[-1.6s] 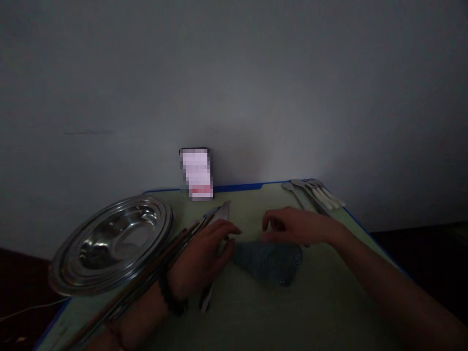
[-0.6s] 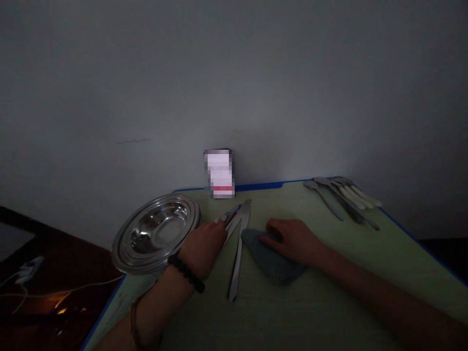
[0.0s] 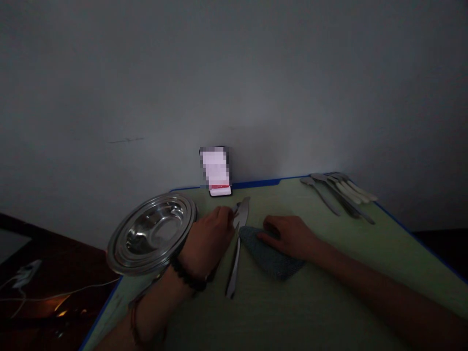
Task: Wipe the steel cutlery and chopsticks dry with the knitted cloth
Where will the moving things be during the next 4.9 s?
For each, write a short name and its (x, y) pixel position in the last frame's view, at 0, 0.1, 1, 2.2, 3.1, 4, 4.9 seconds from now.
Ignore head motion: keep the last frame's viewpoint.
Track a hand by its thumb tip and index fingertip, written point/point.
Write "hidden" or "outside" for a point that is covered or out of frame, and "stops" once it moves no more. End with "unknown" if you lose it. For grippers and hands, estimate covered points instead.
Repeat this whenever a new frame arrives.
blue-grey knitted cloth: (271, 254) (271, 253) (271, 232) (269, 220) (259, 206) (292, 198) (274, 198)
wooden chopstick: hidden hidden hidden (222, 246) (235, 280) (266, 231) (257, 227)
left hand: (230, 224)/(232, 221) (237, 224)/(239, 219) (238, 226)/(243, 225) (241, 207)/(242, 215) (264, 227)/(263, 243) (266, 238)/(270, 250) (259, 234)/(258, 237)
right hand: (260, 236)/(268, 233) (260, 234)/(267, 232) (269, 216)/(275, 217) (272, 206)/(278, 222) (273, 197)/(266, 198) (302, 180)/(288, 192) (279, 187)/(275, 189)

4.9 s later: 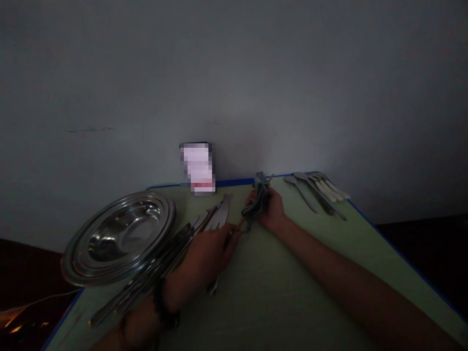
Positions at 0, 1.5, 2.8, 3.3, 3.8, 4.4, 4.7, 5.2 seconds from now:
blue-grey knitted cloth: (257, 198) (238, 201) (248, 192) (257, 192) (264, 197) (245, 199) (259, 188) (291, 175)
wooden chopstick: (238, 227) (240, 209) (239, 221) (248, 229) (256, 235) (244, 216) (247, 218) (251, 212)
left hand: (240, 235)/(239, 237) (233, 230)/(235, 233) (238, 242)/(244, 237) (247, 271)/(240, 274) (251, 288)/(260, 277) (234, 249)/(244, 244) (233, 251)/(242, 255) (232, 237)/(239, 222)
right hand: (262, 187)/(258, 189) (244, 188)/(237, 195) (256, 185)/(252, 187) (264, 183)/(259, 187) (264, 184)/(263, 193) (251, 190)/(247, 194) (266, 181)/(265, 183) (291, 164)/(293, 174)

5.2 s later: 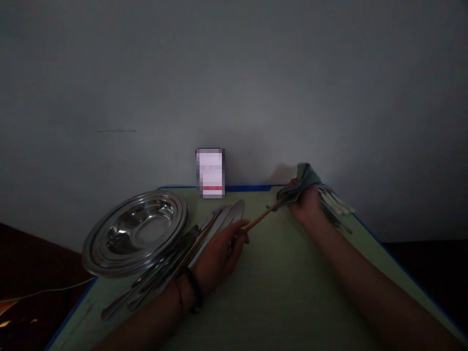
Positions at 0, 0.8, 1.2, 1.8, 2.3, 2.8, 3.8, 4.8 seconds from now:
blue-grey knitted cloth: (300, 184) (291, 196) (274, 186) (249, 194) (274, 178) (266, 185) (267, 191) (286, 193)
wooden chopstick: (261, 216) (273, 212) (267, 204) (255, 204) (262, 211) (262, 210) (263, 213) (264, 217)
left hand: (242, 239)/(249, 225) (253, 256)/(259, 240) (241, 239)/(241, 260) (241, 234)/(244, 239) (245, 241)/(242, 254) (245, 240)/(240, 257) (248, 239)/(242, 255) (249, 242)/(243, 257)
right hand: (300, 173)/(301, 183) (295, 171)/(292, 193) (281, 176)/(277, 177) (258, 186)/(252, 188) (287, 164)/(281, 166) (280, 170)/(271, 174) (284, 174)/(277, 173) (297, 172)/(292, 177)

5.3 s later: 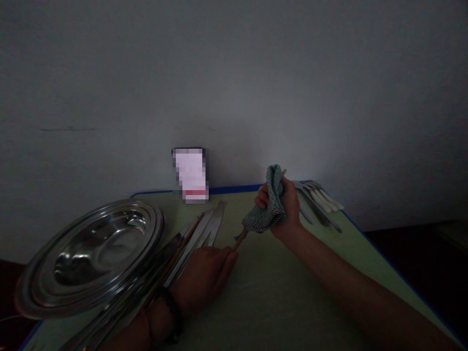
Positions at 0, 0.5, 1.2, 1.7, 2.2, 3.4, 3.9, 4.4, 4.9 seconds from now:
blue-grey knitted cloth: (269, 203) (268, 206) (291, 192) (253, 220) (225, 215) (233, 203) (250, 193) (268, 184) (255, 196)
wooden chopstick: (252, 222) (253, 226) (258, 224) (250, 225) (241, 213) (236, 210) (245, 216) (252, 216) (246, 220)
left hand: (237, 254)/(230, 272) (237, 256)/(230, 272) (238, 257)/(231, 269) (236, 254)/(230, 267) (229, 244)/(227, 266) (227, 243)/(230, 248) (232, 249)/(229, 259) (234, 250)/(228, 268) (233, 250)/(228, 268)
right hand: (279, 175)/(275, 188) (283, 171)/(270, 190) (299, 165)/(287, 180) (268, 186)/(255, 200) (235, 204)/(229, 203) (238, 204)/(235, 196) (260, 180)/(250, 185) (275, 174)/(264, 177) (263, 185)/(259, 185)

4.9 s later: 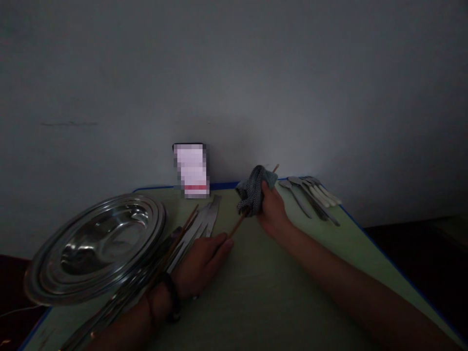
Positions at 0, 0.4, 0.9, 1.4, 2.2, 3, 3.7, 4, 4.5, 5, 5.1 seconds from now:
blue-grey knitted cloth: (254, 190) (261, 186) (234, 201) (232, 207) (287, 175) (266, 191) (291, 170) stops
wooden chopstick: (246, 214) (250, 211) (245, 198) (248, 199) (259, 216) (251, 217) (260, 214) (264, 214) (263, 219) stops
left hand: (233, 242)/(229, 259) (235, 248)/(232, 263) (231, 240)/(232, 256) (229, 239)/(231, 240) (237, 254)/(226, 273) (239, 252)/(232, 270) (239, 252)/(228, 273) (241, 258)/(231, 275) (243, 265)/(237, 279) (244, 270)/(246, 277) (244, 270)/(246, 278)
right hand: (263, 179)/(258, 180) (269, 176)/(265, 177) (231, 205)/(236, 187) (225, 211)/(231, 197) (288, 166)/(284, 172) (272, 174)/(261, 189) (298, 153)/(291, 168) (304, 148)/(290, 168) (301, 152)/(293, 175) (296, 155)/(294, 178) (296, 154)/(294, 178)

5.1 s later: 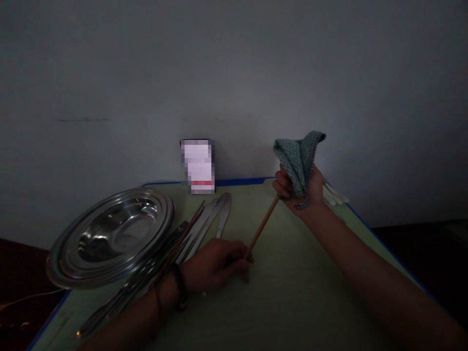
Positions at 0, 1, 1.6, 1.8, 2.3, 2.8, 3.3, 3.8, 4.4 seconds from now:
blue-grey knitted cloth: (299, 164) (303, 162) (302, 163) (313, 161) (261, 225) stops
wooden chopstick: (268, 216) (270, 212) (265, 211) (250, 208) (248, 197) (296, 190) (303, 215) (308, 212) (308, 211)
left hand: (250, 263)/(251, 271) (248, 257)/(244, 263) (243, 246)/(238, 263) (237, 239)/(232, 259) (235, 231)/(231, 247) (242, 240)/(239, 254) (244, 242)/(237, 258) stops
right hand: (303, 150)/(301, 173) (314, 144)/(298, 155) (310, 149)/(296, 157) (326, 147)/(311, 151) (254, 217)/(248, 207) (281, 174)/(287, 186) (290, 197)/(293, 198) (296, 195)/(298, 194) (289, 195)/(292, 194)

